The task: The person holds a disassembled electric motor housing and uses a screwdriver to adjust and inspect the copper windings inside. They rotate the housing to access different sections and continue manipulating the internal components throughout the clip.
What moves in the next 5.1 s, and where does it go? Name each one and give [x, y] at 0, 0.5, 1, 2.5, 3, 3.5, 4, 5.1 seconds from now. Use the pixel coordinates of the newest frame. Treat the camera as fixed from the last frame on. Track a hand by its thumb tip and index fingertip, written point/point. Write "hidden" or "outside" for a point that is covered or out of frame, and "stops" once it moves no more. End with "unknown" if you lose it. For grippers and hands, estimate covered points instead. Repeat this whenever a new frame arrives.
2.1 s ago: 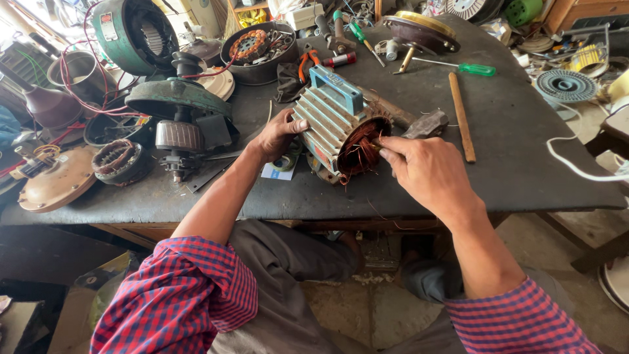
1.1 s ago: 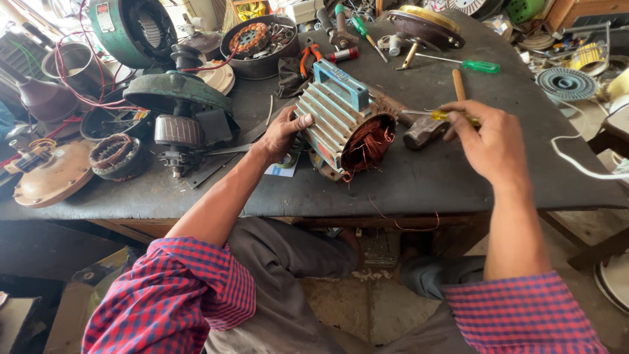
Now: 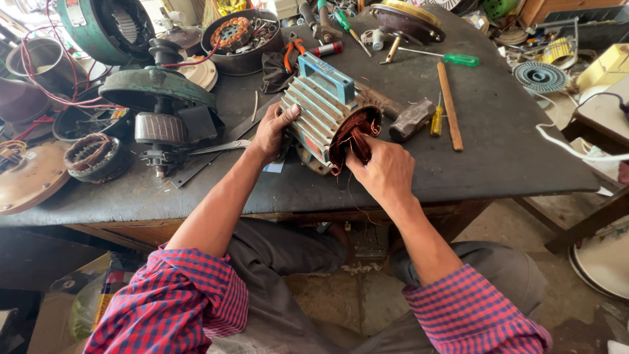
wooden drawer with metal handle: [362, 215] [362, 215] [362, 215] hidden hidden hidden hidden [375, 215]
left hand: [296, 108]/[307, 108] [297, 109]/[309, 106] [299, 112]/[310, 108] [298, 115]/[302, 105] [288, 115]/[304, 107] [286, 113]/[297, 107] [283, 94]/[299, 112] [244, 143]/[254, 138]
right hand: [346, 149]/[355, 145] [355, 148]/[361, 152] [352, 147]/[357, 138] [350, 154]/[359, 140] [354, 156]/[356, 154] [352, 158]/[364, 150] [347, 155]/[358, 144] [365, 236]/[373, 217]

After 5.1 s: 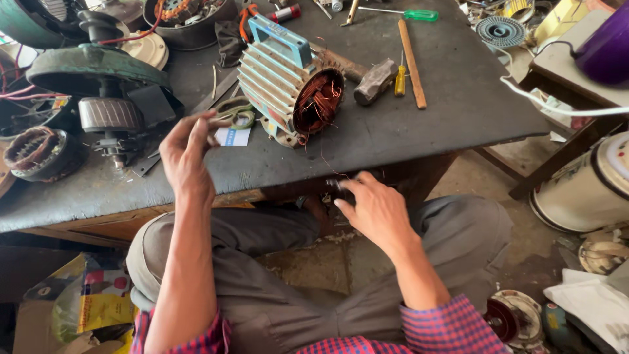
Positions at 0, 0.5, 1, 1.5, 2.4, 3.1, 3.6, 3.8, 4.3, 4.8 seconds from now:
wooden drawer with metal handle: [349, 182] [364, 232] [357, 205] stops
left hand: [203, 121]/[214, 114] [225, 204]/[222, 186] [233, 293]/[201, 264] [264, 300]/[244, 269] [265, 294]/[267, 279] [273, 304]/[274, 286] [274, 309]/[279, 292] [283, 304]/[289, 287] [283, 306]/[284, 286] [297, 313]/[288, 283]
right hand: [339, 203]/[346, 184] [352, 277]/[356, 256] [340, 223]/[342, 217] [335, 221]/[341, 217] [307, 284]/[299, 248] [311, 262]/[296, 254] [323, 263]/[299, 254] [317, 255]/[304, 248] [308, 261]/[300, 246] [274, 266]/[266, 254]

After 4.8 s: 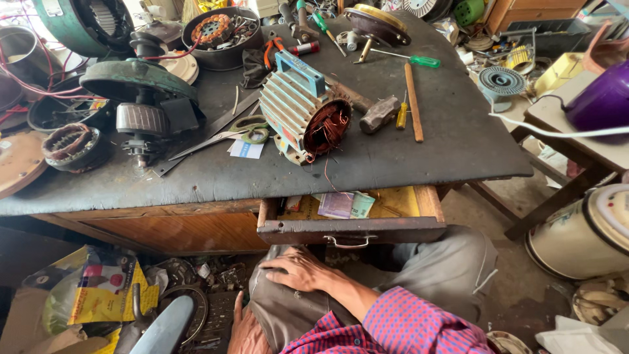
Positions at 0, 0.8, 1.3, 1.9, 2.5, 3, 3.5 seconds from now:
left hand: [286, 330]/[280, 299] [276, 328]/[279, 302] [269, 322]/[275, 308] [271, 317]/[280, 297] [268, 293]/[278, 277] [255, 306]/[264, 294] [243, 319]/[252, 310]
right hand: [269, 279]/[263, 266] [264, 274]/[271, 275] [264, 286]/[271, 286] [271, 282]/[281, 280] stops

